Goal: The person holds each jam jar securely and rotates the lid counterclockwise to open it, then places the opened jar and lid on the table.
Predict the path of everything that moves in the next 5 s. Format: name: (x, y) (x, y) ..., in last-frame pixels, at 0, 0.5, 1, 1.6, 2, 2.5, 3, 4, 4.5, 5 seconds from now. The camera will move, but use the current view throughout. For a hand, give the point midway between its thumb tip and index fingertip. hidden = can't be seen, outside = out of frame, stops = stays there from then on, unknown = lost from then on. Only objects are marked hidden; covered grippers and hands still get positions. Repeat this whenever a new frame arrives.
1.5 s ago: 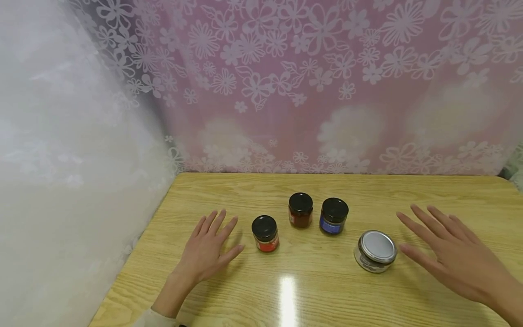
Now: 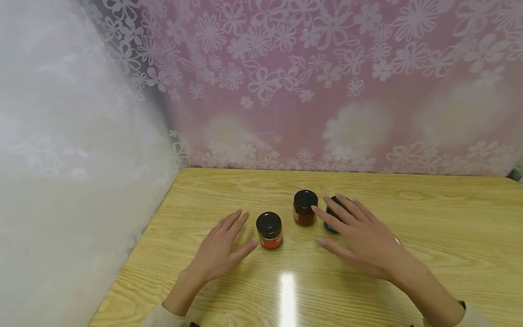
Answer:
black jar lid with white inside: (269, 223) (269, 223) (269, 223) (269, 223) (269, 223) (268, 223) (268, 223) (268, 220) (272, 220) (285, 227)
left hand: (259, 226) (261, 225) (265, 226) (274, 230) (276, 230) (277, 230) (279, 230) (278, 229) (281, 231) (288, 237)
right hand: (322, 224) (303, 224) unknown

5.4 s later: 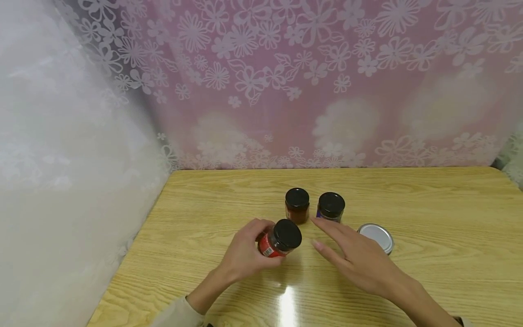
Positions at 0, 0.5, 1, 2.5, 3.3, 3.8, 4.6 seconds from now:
small glass jam jar with red label: (275, 243) (280, 248) (284, 251) (291, 261) (292, 266) (298, 265) (297, 265)
black jar lid with white inside: (288, 234) (296, 242) (300, 245) (312, 255) (316, 260) (315, 254) (316, 258)
left hand: (287, 243) (292, 248) (294, 251) (304, 264) (307, 271) (309, 264) (313, 268)
right hand: (318, 231) (316, 235) (308, 240) (308, 255) (310, 256) (311, 245) (311, 248)

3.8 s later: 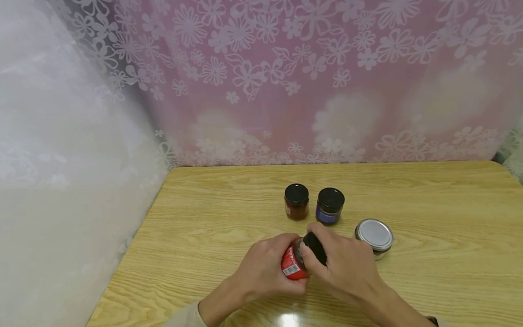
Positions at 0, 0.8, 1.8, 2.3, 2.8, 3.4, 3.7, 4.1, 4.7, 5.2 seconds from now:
right hand: (311, 241) (310, 244) (308, 241) (309, 254) (309, 251) (310, 252) (309, 253) (310, 248) (308, 249) (308, 244)

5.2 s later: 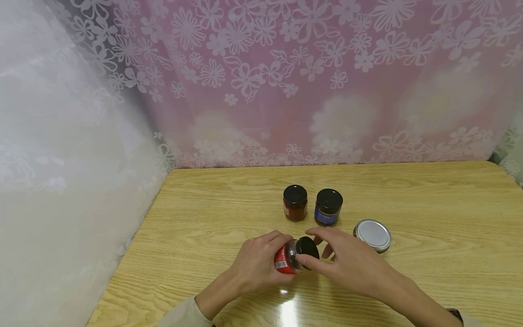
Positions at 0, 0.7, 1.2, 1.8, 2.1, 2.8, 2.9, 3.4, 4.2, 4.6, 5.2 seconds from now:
small glass jam jar with red label: (288, 257) (288, 257) (285, 255) (276, 241) (269, 231) (261, 216) (261, 215) (259, 213) stops
black jar lid with white inside: (307, 252) (306, 253) (307, 249) (306, 242) (304, 243) (298, 247) stops
left hand: (300, 259) (299, 259) (296, 258) (283, 243) (278, 233) (271, 220) (271, 219) (269, 214) (268, 214) (267, 214) (263, 214)
right hand: (306, 244) (303, 251) (305, 248) (305, 242) (304, 242) (299, 248) stops

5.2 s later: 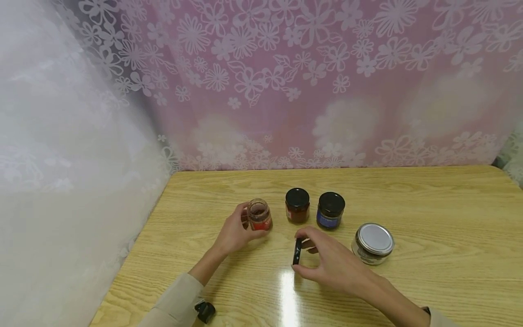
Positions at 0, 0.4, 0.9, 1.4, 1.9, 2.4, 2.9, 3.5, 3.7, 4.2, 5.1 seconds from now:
black jar lid with white inside: (297, 252) (295, 251) (289, 252) (274, 257) (267, 260) stops
left hand: (265, 217) (259, 230) (265, 247) (261, 252) (257, 253) (254, 254) unknown
right hand: (297, 252) (297, 250) (292, 251) (278, 256) (269, 260) (267, 259) (268, 261) (267, 262) (267, 262) (267, 263) (269, 250)

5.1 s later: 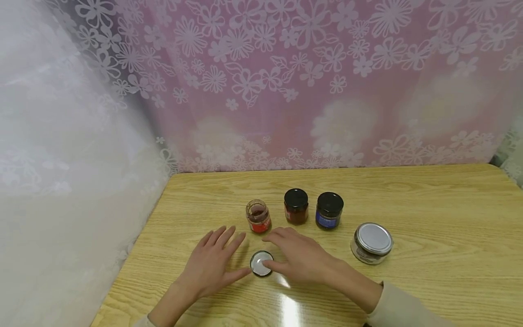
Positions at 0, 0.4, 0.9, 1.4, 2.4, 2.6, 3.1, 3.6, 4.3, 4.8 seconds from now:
left hand: (253, 251) (253, 244) (258, 237) (269, 228) (297, 207) (301, 206) (303, 203) (298, 202) (303, 206) (304, 206)
right hand: (268, 250) (276, 246) (291, 234) (306, 226) (321, 216) (322, 215) unknown

